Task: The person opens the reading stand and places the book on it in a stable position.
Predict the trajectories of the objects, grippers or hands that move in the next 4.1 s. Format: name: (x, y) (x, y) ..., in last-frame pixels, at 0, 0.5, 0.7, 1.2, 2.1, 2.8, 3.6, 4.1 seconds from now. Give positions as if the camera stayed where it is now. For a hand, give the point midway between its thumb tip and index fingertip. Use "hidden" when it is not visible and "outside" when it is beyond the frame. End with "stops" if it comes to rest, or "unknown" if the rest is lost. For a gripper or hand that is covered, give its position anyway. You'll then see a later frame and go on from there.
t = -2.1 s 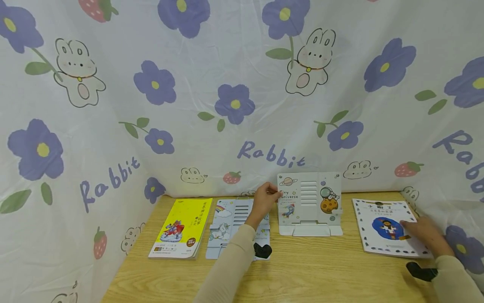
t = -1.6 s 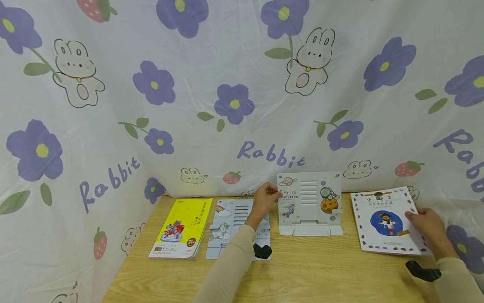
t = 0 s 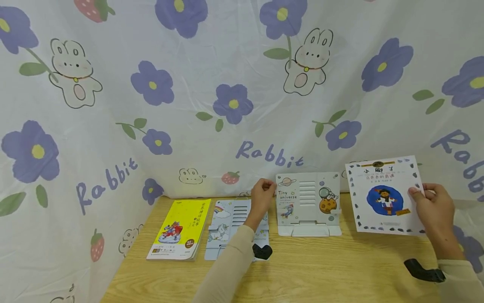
white picture book with blue circle: (386, 196) (377, 186) (370, 183) (350, 181) (327, 179) (319, 183) (314, 186) (312, 189)
left hand: (268, 183) (279, 179) (287, 179) (306, 183) (294, 182) (286, 184) (282, 186) (281, 189)
right hand: (406, 186) (395, 175) (388, 172) (368, 169) (342, 170) (334, 178) (330, 182) (328, 184)

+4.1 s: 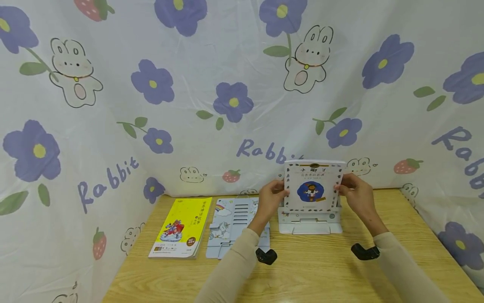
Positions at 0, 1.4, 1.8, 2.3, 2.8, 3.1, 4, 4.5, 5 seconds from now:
white picture book with blue circle: (312, 187) (310, 198) stops
left hand: (281, 187) (278, 192) (277, 193) (277, 193) (272, 189) stops
right hand: (329, 182) (326, 191) (327, 191) (327, 191) (332, 199) (331, 214) (321, 227) stops

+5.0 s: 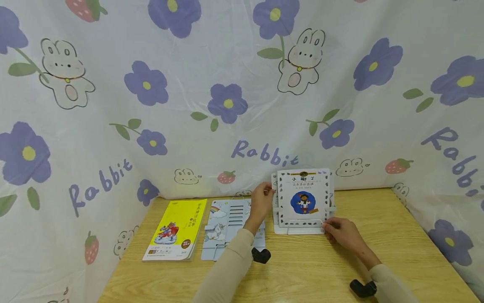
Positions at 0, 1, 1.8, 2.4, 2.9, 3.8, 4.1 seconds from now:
left hand: (267, 187) (267, 188) (267, 188) (266, 189) (262, 196) (265, 201) (266, 200)
right hand: (315, 225) (313, 224) (314, 223) (315, 224) (331, 208) (325, 200) (326, 199)

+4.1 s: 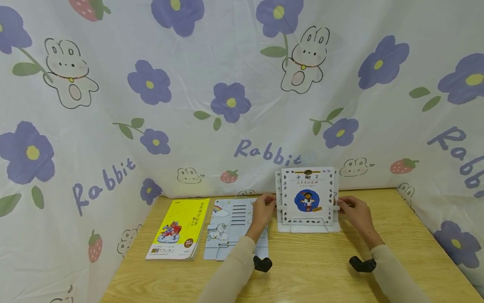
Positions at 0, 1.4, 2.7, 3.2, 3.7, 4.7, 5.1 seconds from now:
left hand: (269, 199) (275, 195) (259, 195) (239, 199) (226, 212) (216, 243) (215, 245)
right hand: (329, 199) (335, 194) (301, 203) (281, 214) (268, 216) (260, 212) (258, 213)

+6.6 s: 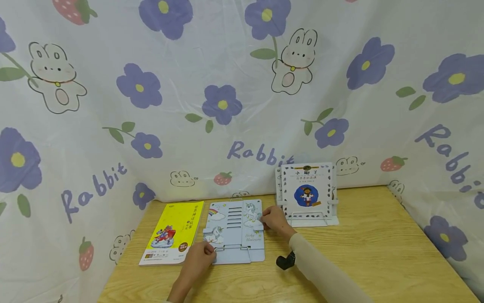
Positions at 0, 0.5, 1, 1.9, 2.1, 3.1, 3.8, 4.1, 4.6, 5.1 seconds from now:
left hand: (209, 251) (208, 251) (207, 254) (207, 255) (206, 257) (200, 229) (202, 216) (201, 216) (202, 213) (202, 208)

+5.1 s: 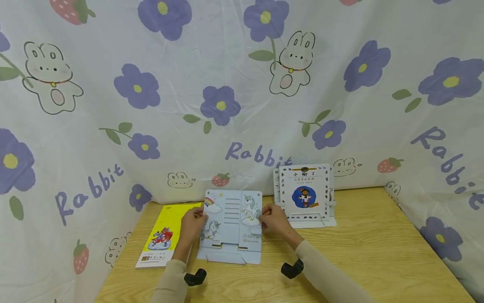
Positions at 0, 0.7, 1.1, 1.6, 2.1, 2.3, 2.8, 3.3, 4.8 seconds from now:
blue unicorn reading stand: (231, 225) (230, 224) (226, 224) (222, 224) (219, 223) (218, 223) stops
left hand: (200, 209) (200, 203) (200, 198) (200, 193) (201, 190) (200, 190) (197, 199) (199, 217) (198, 220)
right hand: (253, 215) (251, 222) (241, 231) (224, 237) (214, 236) (213, 235) (212, 236) (211, 236) (251, 213)

